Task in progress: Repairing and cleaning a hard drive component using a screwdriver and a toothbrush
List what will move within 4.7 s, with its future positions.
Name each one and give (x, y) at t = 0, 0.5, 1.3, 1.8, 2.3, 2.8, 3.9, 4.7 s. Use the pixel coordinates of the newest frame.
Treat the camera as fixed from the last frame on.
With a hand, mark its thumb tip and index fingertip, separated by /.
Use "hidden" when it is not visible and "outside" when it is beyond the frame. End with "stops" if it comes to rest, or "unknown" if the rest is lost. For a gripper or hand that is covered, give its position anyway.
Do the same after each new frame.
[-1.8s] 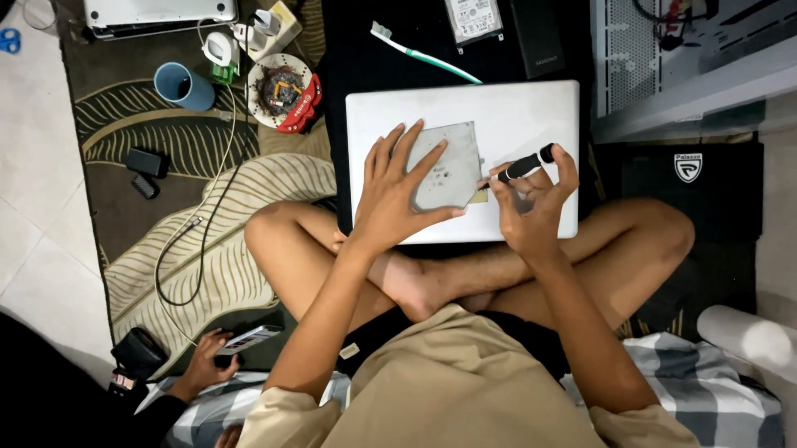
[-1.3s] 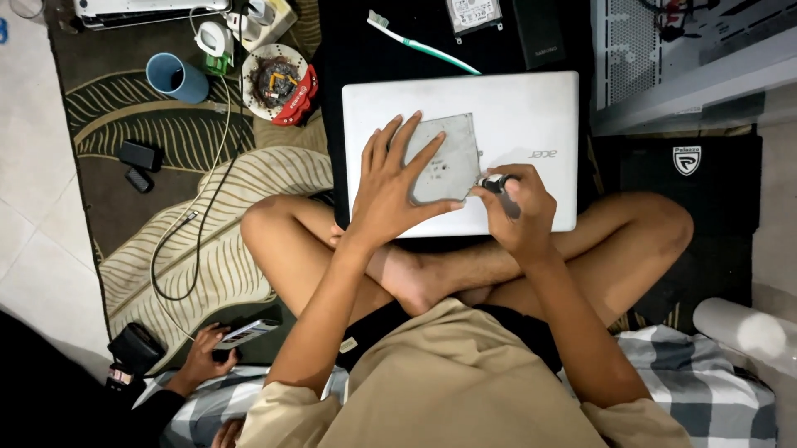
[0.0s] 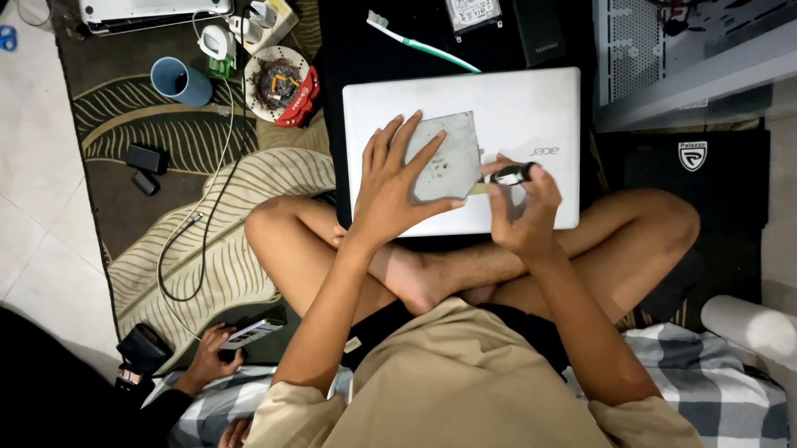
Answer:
black and white screwdriver: (511, 174) (506, 173) (513, 169) (517, 166) (546, 137) (549, 136) (594, 213) (593, 262)
right hand: (490, 187)/(538, 162) (473, 187)/(532, 152) (494, 184)/(539, 157) (496, 181)/(543, 152) (531, 149)/(604, 109) (534, 149)/(606, 111) (562, 220)/(678, 200) (557, 263)/(678, 268)

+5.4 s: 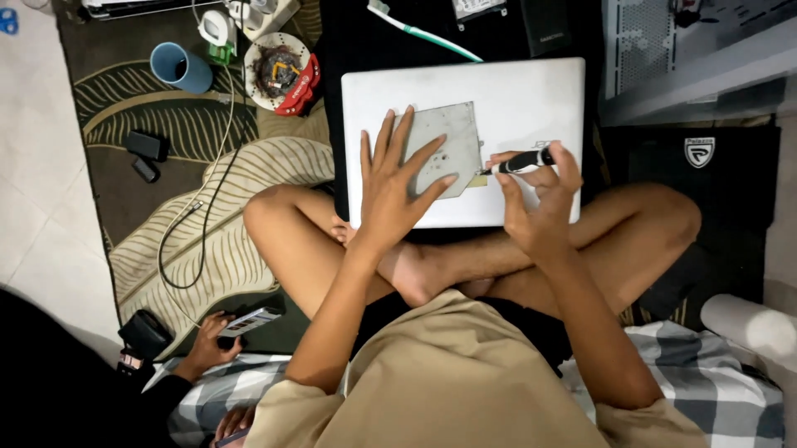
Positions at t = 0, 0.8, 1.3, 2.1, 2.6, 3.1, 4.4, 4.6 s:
black and white screwdriver: (521, 162) (492, 169) (493, 172) (495, 168) (498, 163) (494, 175) (562, 121) (561, 120)
left hand: (454, 175)/(444, 138) (456, 179)/(443, 139) (457, 180)/(442, 140) (457, 180)/(443, 140) (457, 179)/(443, 139) (457, 180)/(442, 141) (425, 7)/outside (422, 7)/(415, 3)
right hand: (504, 176)/(561, 141) (479, 185)/(502, 150) (478, 184)/(510, 152) (488, 181)/(511, 150) (483, 181)/(514, 145) (473, 186)/(504, 157) (541, 137)/(606, 87) (538, 137)/(603, 88)

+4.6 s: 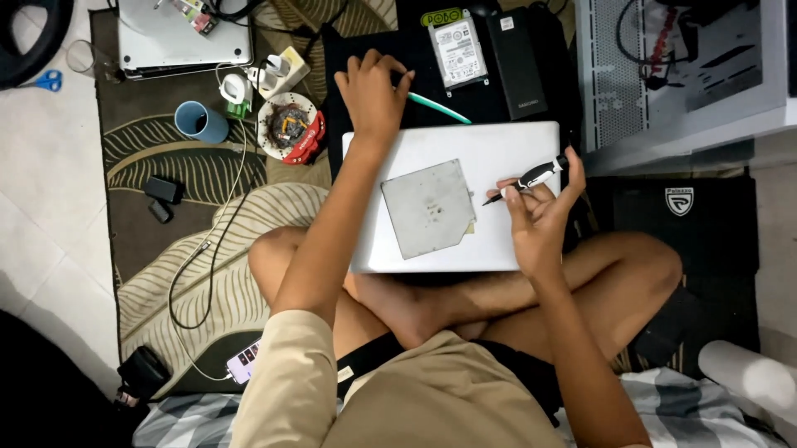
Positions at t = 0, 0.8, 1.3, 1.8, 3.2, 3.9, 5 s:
black and white screwdriver: (529, 179) (528, 179) (562, 247) (531, 278) (509, 171) (491, 162) (479, 168)
flat gray metal drive: (428, 208) (428, 208) (428, 208) (428, 208) (407, 178) stops
left hand: (406, 75)/(400, 72) (416, 78)/(412, 73) (441, 249)/(457, 251) (450, 269)/(464, 272) (394, 179)/(393, 139) (434, 178)/(403, 134) (435, 180)/(402, 137)
right hand: (510, 194)/(565, 153) (508, 192)/(565, 152) (532, 266)/(597, 268) (505, 274)/(596, 276) (497, 175)/(568, 149) (474, 171)/(522, 141) (463, 179)/(499, 156)

